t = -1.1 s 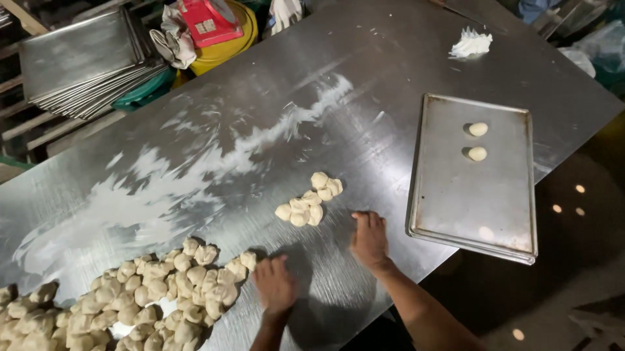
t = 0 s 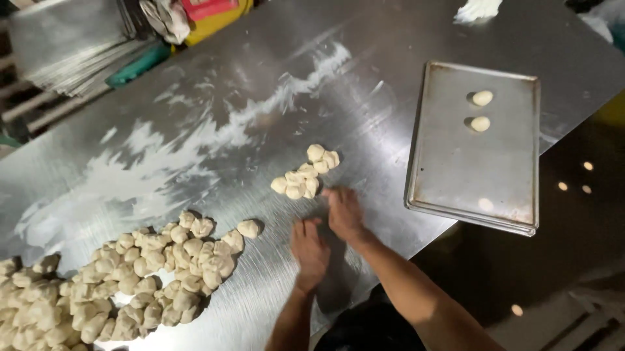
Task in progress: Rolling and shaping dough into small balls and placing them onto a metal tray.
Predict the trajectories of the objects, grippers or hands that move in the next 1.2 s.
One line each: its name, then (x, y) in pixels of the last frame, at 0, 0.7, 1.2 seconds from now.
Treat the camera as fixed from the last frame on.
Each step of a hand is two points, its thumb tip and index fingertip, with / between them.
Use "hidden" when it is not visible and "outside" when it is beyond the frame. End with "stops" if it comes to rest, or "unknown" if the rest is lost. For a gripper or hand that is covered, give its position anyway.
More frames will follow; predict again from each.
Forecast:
left hand: (317, 236)/(317, 222) (313, 248)/(308, 229) (345, 273)/(339, 262)
right hand: (335, 204)/(329, 191) (328, 212)/(327, 196) (399, 244)/(402, 225)

